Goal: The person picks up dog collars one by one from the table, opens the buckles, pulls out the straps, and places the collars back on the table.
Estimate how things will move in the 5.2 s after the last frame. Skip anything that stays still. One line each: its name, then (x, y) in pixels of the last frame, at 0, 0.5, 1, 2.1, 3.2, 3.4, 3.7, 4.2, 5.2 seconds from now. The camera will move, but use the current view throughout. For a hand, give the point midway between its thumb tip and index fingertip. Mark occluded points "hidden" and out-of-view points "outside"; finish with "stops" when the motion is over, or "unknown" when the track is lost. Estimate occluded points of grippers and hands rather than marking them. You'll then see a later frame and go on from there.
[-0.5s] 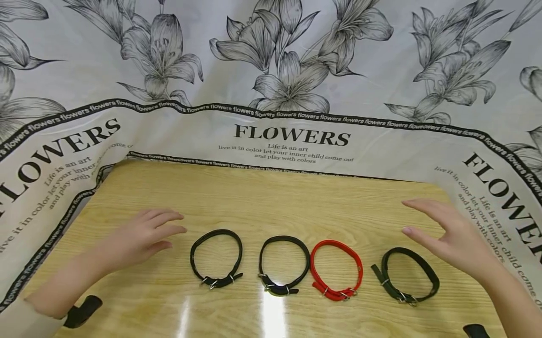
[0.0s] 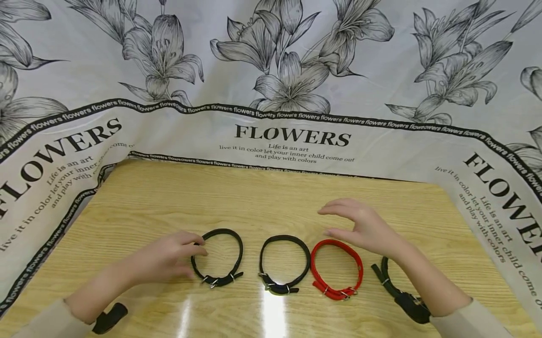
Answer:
black dog collar: (217, 257) (217, 257) (217, 257) (219, 240) (252, 225) (253, 226) (257, 227) (271, 223) (272, 226)
left hand: (211, 266) (220, 277) (223, 281) (222, 259) (242, 226) (246, 226) (250, 227) (262, 216) (270, 219)
right hand: (329, 223) (270, 248) (243, 269) (243, 254) (271, 223) (271, 225) (271, 224) (276, 217) (276, 217)

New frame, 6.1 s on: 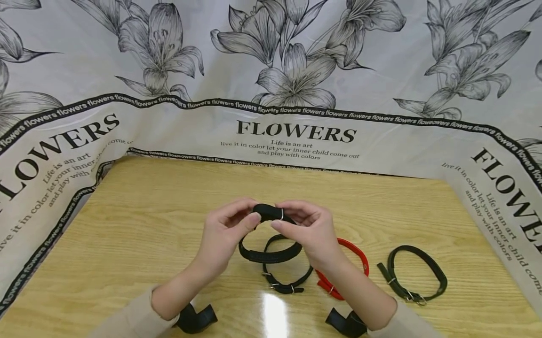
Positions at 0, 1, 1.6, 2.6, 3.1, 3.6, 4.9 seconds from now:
left hand: (270, 211) (283, 225) (275, 232) (267, 224) (259, 225) (260, 224) (277, 233)
right hand: (283, 215) (290, 217) (303, 213) (295, 229) (302, 224) (305, 221) (295, 229)

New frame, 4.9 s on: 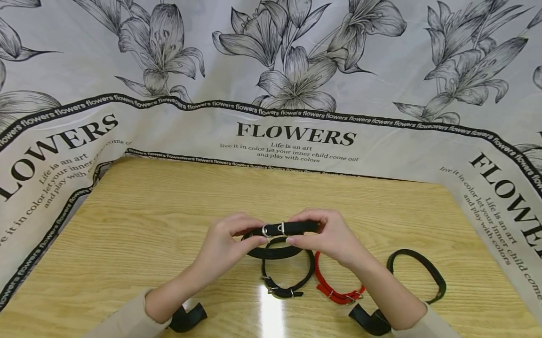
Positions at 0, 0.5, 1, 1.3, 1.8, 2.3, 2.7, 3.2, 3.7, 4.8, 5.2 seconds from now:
black dog collar: (275, 240) (276, 240) (279, 241) (280, 247) (281, 251) (280, 248) (280, 245) (284, 243) (287, 224) (288, 176) (289, 179)
left hand: (277, 235) (272, 236) (274, 236) (282, 239) (288, 242) (285, 243) (281, 239) (265, 218) (243, 186) (221, 169) (226, 170)
right hand: (295, 232) (302, 232) (303, 230) (301, 235) (288, 242) (297, 241) (304, 237) (322, 221) (352, 194) (379, 172) (371, 174)

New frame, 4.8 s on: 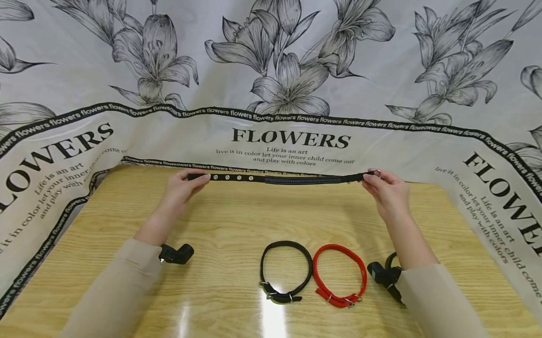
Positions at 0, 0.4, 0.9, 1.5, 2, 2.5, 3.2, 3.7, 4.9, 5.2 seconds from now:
left hand: (217, 174) (223, 175) (228, 177) (226, 178) (218, 179) (214, 179) (253, 245) (279, 283) (288, 296) (289, 284)
right hand: (374, 174) (366, 176) (363, 180) (365, 185) (375, 186) (384, 180) (355, 210) (310, 271) (301, 294) (297, 282)

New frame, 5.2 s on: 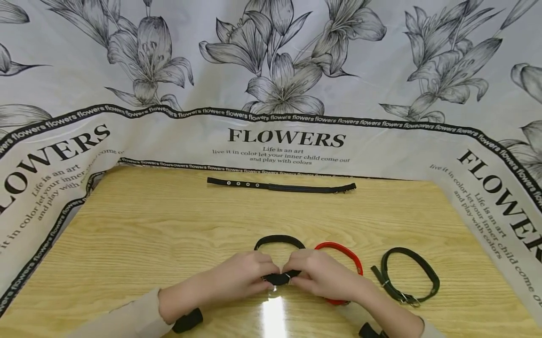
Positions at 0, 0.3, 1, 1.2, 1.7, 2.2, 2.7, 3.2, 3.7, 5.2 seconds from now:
black dog collar: (280, 260) (278, 252) (273, 251) (276, 254) (279, 256) (279, 257) (282, 260) (281, 260) (281, 261) (265, 241)
left hand: (285, 282) (284, 264) (277, 245) (279, 245) (280, 247) (281, 251) (280, 252) (279, 248) (277, 243) (280, 240)
right hand: (293, 279) (289, 261) (282, 242) (280, 243) (283, 242) (283, 248) (286, 251) (288, 247) (289, 242) (287, 234)

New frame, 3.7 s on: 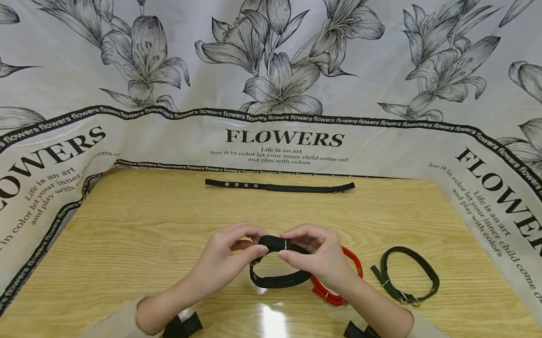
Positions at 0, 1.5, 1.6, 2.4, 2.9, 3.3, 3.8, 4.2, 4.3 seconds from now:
black dog collar: (280, 262) (264, 243) (263, 242) (263, 246) (260, 249) (259, 250) (259, 252) stops
right hand: (289, 244) (286, 235) (287, 234) (299, 227) (302, 227) (302, 228) (303, 231) stops

